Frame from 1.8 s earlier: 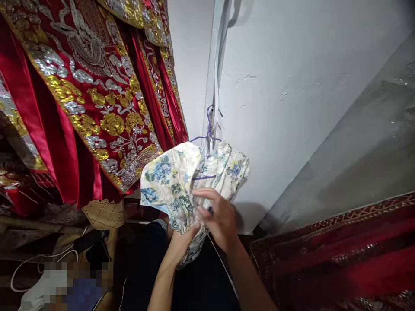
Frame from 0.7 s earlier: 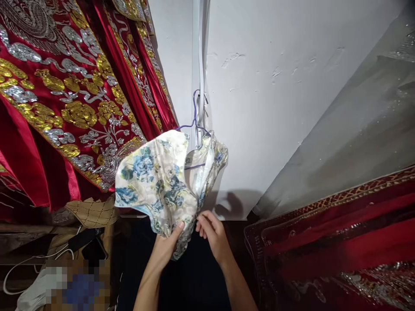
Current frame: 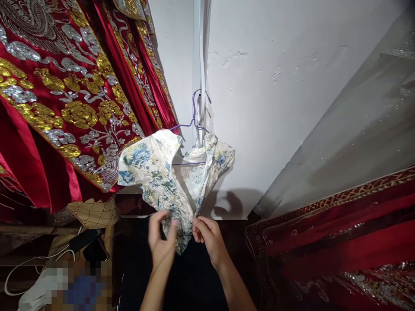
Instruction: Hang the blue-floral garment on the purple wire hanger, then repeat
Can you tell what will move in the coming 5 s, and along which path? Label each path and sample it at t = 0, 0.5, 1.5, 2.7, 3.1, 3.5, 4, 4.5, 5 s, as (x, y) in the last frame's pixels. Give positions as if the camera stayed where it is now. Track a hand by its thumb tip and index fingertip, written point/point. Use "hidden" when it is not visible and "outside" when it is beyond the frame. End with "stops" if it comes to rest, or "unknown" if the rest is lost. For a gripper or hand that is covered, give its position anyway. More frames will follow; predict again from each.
blue-floral garment: (176, 181) (177, 181) (182, 181) (193, 233) (179, 200) (185, 195) (196, 188) (203, 185) (202, 181)
purple wire hanger: (191, 141) (191, 141) (191, 141) (191, 141) (191, 141) (191, 141) (208, 138) (200, 135) (196, 131)
left hand: (173, 220)/(165, 211) (184, 217)/(186, 222) (124, 171)/(129, 175) (176, 217)/(164, 229) (147, 192)/(153, 193) (156, 162)/(163, 157) (165, 153)/(174, 147) (161, 137)/(159, 135) (163, 137)/(165, 139)
right hand: (193, 218)/(194, 234) (207, 136)/(206, 147) (193, 195)/(195, 208) (203, 228)/(200, 221) (210, 166)/(205, 160) (216, 168)/(212, 170) (249, 154)/(269, 128) (258, 155)/(254, 161) (240, 156)/(230, 152)

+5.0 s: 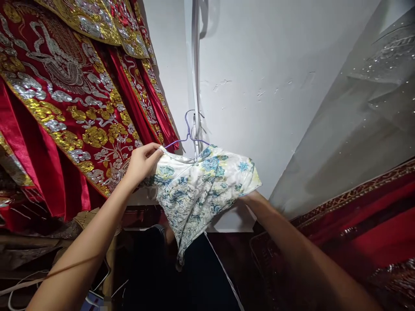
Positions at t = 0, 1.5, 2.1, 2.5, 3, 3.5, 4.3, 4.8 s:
blue-floral garment: (198, 190) (183, 184) (183, 194) (185, 198) (180, 198) (187, 192) (192, 201) (183, 185)
purple wire hanger: (191, 145) (200, 142) (194, 157) stops
left hand: (163, 152)/(164, 153) (167, 201)/(171, 193) (189, 230)/(185, 218) (190, 233)/(187, 219) (170, 222)/(163, 218) (199, 232)/(201, 236) (197, 169)/(201, 168) (130, 162)/(135, 165)
right hand: (232, 166)/(224, 162) (226, 173)/(232, 144) (200, 222)/(199, 236) (203, 221)/(204, 236) (205, 230)/(209, 241) (201, 229)/(199, 238) (203, 170)/(202, 181) (197, 197)/(198, 207)

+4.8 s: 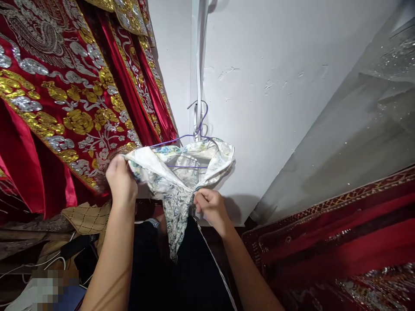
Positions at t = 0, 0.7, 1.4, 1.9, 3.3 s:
blue-floral garment: (182, 181) (197, 192) (171, 221) (192, 234) (184, 201)
left hand: (124, 154)/(129, 157) (171, 197)/(172, 196) (214, 256)/(219, 257) (173, 220)/(162, 228) (149, 185)/(151, 187)
right hand: (196, 194)/(197, 205) (203, 225)/(202, 235) unknown

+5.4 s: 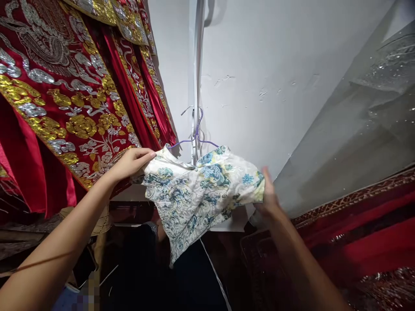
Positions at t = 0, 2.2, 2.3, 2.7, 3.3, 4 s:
blue-floral garment: (198, 190) (181, 208) (176, 209) (181, 205) (176, 194) (176, 190)
purple wire hanger: (196, 147) (186, 155) stops

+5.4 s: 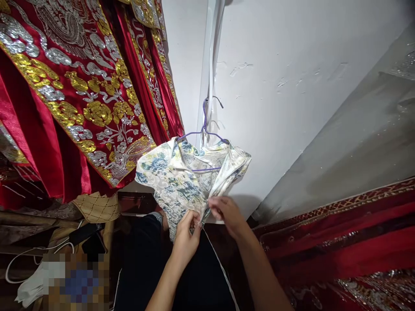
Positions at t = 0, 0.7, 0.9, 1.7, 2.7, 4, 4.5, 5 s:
blue-floral garment: (190, 181) (201, 184) (201, 190) (199, 185) (200, 228) (198, 201) (204, 192) (210, 188)
purple wire hanger: (203, 146) (203, 146) (203, 146) (203, 146) (203, 146) (203, 146) (207, 137) (205, 136)
left hand: (201, 224)/(202, 225) (209, 183)/(207, 166) (199, 152)/(202, 152) (171, 187)/(171, 185) (197, 205)/(188, 218) (166, 156)/(174, 146) (158, 140)/(156, 135) (164, 142)/(165, 148)
right hand: (209, 198)/(213, 209) (217, 157)/(218, 170) (208, 164)/(208, 174) (213, 207)/(214, 221) (208, 204)/(209, 205) (233, 182)/(239, 159) (259, 166)/(259, 165) (275, 162)/(254, 160)

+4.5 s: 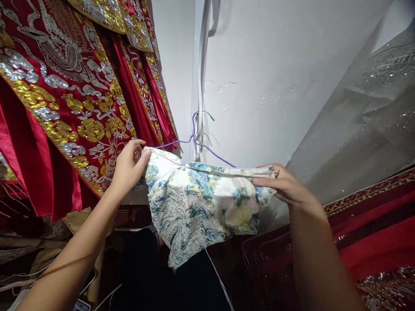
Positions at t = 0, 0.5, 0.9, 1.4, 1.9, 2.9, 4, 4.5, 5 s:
blue-floral garment: (198, 203) (203, 198) (203, 190) (132, 265) (186, 187) (184, 200) (190, 197) (190, 204) (195, 194)
purple wire hanger: (196, 151) (195, 150) (174, 139) (127, 223) (220, 154) (202, 147) stops
left hand: (151, 153)/(150, 148) (157, 155)/(159, 160) (157, 149)/(157, 151) (173, 162)/(193, 164) unknown
right hand: (248, 175)/(248, 174) (263, 171)/(244, 169) (286, 156)/(236, 169) (185, 213)/(190, 183) (237, 182)/(248, 159) (200, 231)/(202, 246) (207, 163)/(202, 171) (198, 180)/(196, 188) (201, 221)/(195, 229)

